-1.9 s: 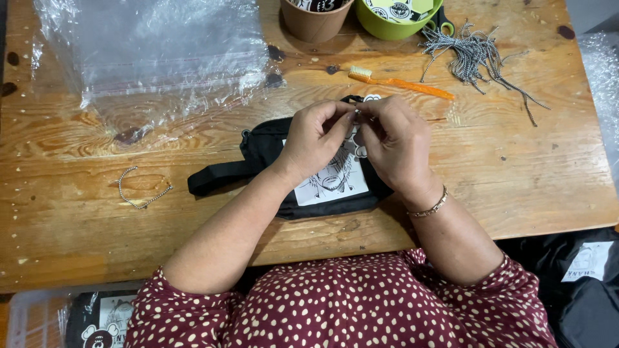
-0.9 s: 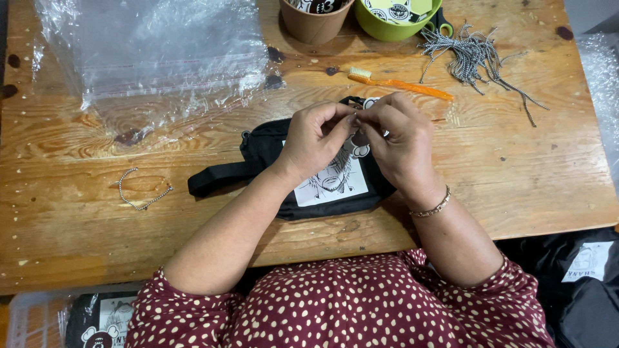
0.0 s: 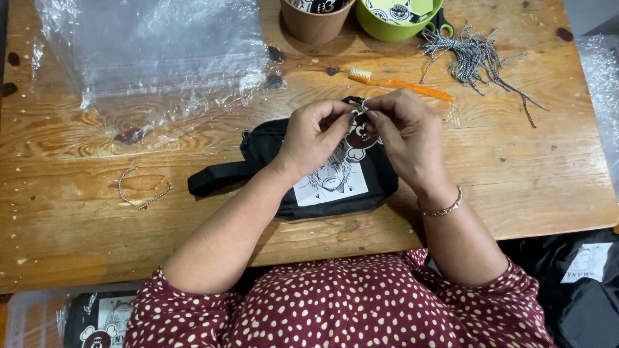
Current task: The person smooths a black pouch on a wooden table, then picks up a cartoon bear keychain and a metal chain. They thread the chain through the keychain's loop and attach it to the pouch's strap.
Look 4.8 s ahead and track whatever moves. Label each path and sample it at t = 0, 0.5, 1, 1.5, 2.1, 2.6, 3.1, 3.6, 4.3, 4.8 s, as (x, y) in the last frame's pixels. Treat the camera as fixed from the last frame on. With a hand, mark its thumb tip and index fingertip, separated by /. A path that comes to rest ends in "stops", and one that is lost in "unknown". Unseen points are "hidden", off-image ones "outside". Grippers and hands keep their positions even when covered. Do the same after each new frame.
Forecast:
thin black-and-white chain-like cord: (362, 109) (356, 112) (357, 113) (357, 113) (358, 114) hidden hidden hidden hidden (383, 120)
right hand: (375, 111)/(368, 100) (369, 113)/(364, 107) (368, 118)/(360, 110) (362, 115)/(360, 106) (363, 117)/(364, 109) (363, 120)/(364, 110) (358, 120)/(358, 114) (360, 124)/(359, 118) (362, 118)/(367, 119) (369, 114)/(375, 118)

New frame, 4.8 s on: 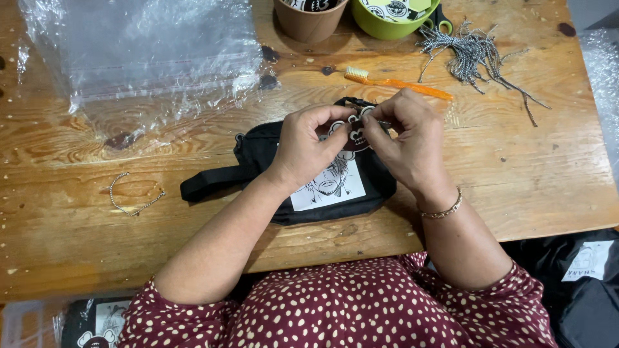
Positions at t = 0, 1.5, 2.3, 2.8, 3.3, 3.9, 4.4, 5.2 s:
brown bear-like skull and crossbones tag: (355, 135) (354, 143) (354, 141) (352, 143) (350, 144) (345, 143) (341, 143) (325, 140)
thin black-and-white chain-like cord: (379, 123) (380, 138) (371, 160) (375, 150) (370, 147) (361, 146) (349, 114) (322, 108)
left hand: (349, 124)/(356, 111) (357, 132)/(359, 116) (352, 130)/(355, 114) (344, 117)/(350, 110) (355, 123)/(358, 120) (356, 121)/(358, 120) (344, 118)/(351, 122) (309, 92)/(309, 100)
right hand: (365, 116)/(371, 120) (356, 123)/(364, 127) (362, 122)/(365, 118) (359, 123)/(358, 117) (356, 123)/(358, 116) (354, 121)/(357, 111) (346, 121)/(352, 112) (332, 139)/(330, 132)

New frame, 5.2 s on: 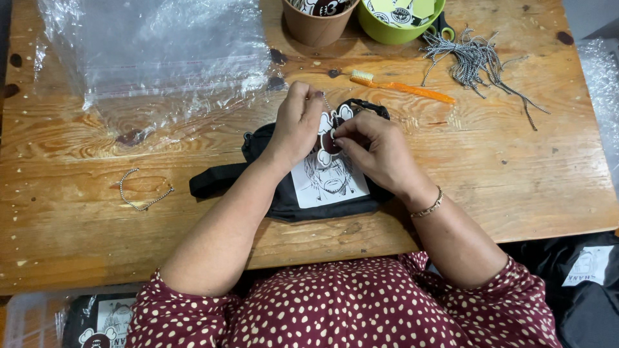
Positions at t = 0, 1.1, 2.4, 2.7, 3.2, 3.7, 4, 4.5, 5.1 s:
brown bear-like skull and crossbones tag: (332, 139) (334, 145) (343, 153) (344, 153) (348, 157) (354, 163) (358, 161) (377, 190) (357, 176)
thin black-and-white chain-like cord: (329, 108) (344, 118) (345, 122) (351, 127) (354, 128) (352, 121) (360, 124) (359, 162) (348, 148)
left hand: (317, 93)/(316, 101) (339, 115)/(349, 105) (344, 122)/(339, 90) (344, 124)/(338, 90) (349, 125)/(354, 117) (348, 118)/(356, 117) (357, 116)/(362, 114) (344, 136)/(334, 113) (342, 118)/(332, 115)
right hand: (339, 139)/(337, 132) (349, 130)/(352, 127) (351, 140)/(355, 136) (364, 141)/(359, 129) (358, 133)/(360, 130) (354, 129)/(353, 125) (356, 127)/(355, 128) (361, 159)/(369, 165) (353, 147)/(354, 150)

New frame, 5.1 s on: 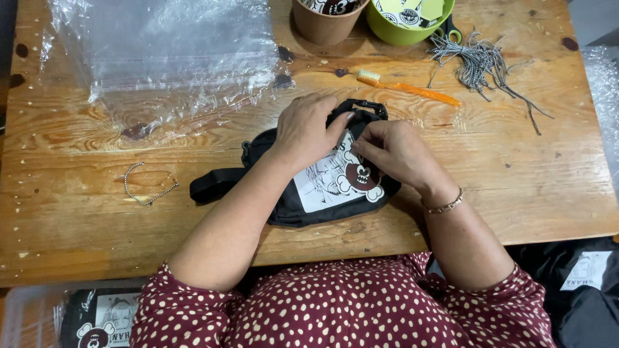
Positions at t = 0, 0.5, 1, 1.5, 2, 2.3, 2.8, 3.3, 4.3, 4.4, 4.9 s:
black pouch with white printed patch: (320, 173) (322, 172) (323, 171) (332, 175) (333, 176) (333, 176) stops
brown bear-like skull and crossbones tag: (362, 175) (362, 174) (363, 174) (363, 168) (369, 161) (368, 157) (370, 154) (369, 153) (369, 146) (371, 147) (372, 149)
thin black-and-white chain-like cord: (353, 147) (355, 149) (353, 147) (358, 144) (367, 131) (369, 129) (371, 123) (371, 120) (370, 114) stops
left hand: (349, 117)/(339, 113) (354, 113)/(352, 111) (355, 109)/(347, 115) (366, 117)/(364, 119) (367, 118)/(365, 120) (369, 117)/(361, 122) (370, 111)/(368, 113) (368, 113)/(367, 116) (370, 111)/(371, 109) stops
right hand: (359, 146)/(359, 150) (357, 152)/(360, 154) (356, 151)/(358, 153) (356, 144)/(362, 145) (369, 135)/(373, 133) (373, 135)/(374, 132) (380, 126)/(377, 127) (378, 124)/(374, 125) (376, 109)/(377, 109) (377, 107)/(378, 106) (383, 108)/(381, 110)

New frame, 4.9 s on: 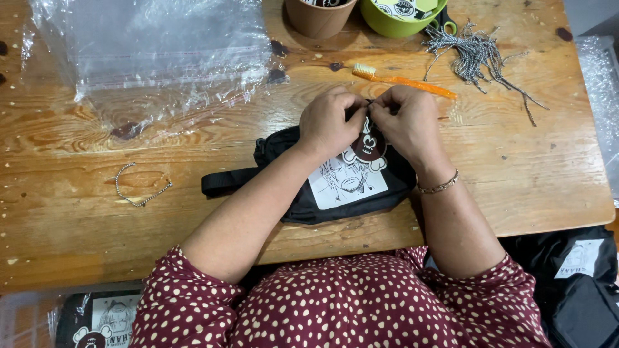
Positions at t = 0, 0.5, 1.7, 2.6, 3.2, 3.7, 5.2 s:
right hand: (378, 103)/(377, 105) (375, 108)/(372, 106) (376, 108)/(372, 105) (381, 108)/(375, 108) (373, 113)/(372, 108) stops

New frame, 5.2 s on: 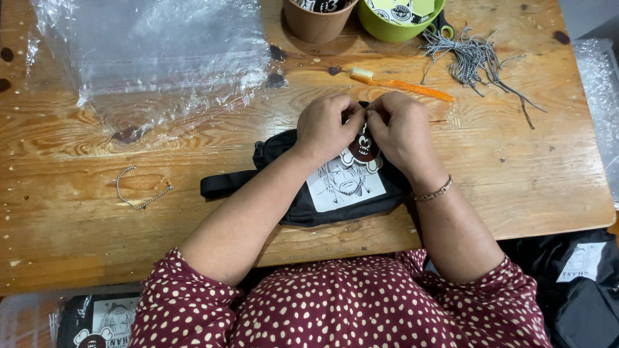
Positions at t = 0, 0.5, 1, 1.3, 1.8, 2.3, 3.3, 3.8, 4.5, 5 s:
brown bear-like skull and crossbones tag: (364, 146) (364, 146) (363, 146) (363, 146) (363, 146) (362, 146) (365, 143) (371, 144) (375, 142) (375, 140)
thin black-and-white chain-like cord: (366, 117) (365, 116) (364, 114) (364, 113) hidden hidden (366, 109) hidden hidden (374, 100)
left hand: (363, 111)/(360, 112) (363, 111)/(359, 113) (362, 110)/(360, 112) (359, 108)/(360, 109) (358, 106)/(356, 110) (356, 104)/(349, 108) (362, 107)/(361, 108) (366, 121)/(372, 99) (363, 125)/(365, 116) (373, 113)/(372, 112)
right hand: (369, 114)/(369, 109) (370, 117)/(371, 115) (369, 113)/(371, 110) (369, 112)/(370, 110) (368, 112)/(370, 109) (364, 112)/(368, 110) (367, 112)/(366, 104) (372, 105)/(371, 105) (366, 105)/(367, 102) (406, 87)/(402, 81)

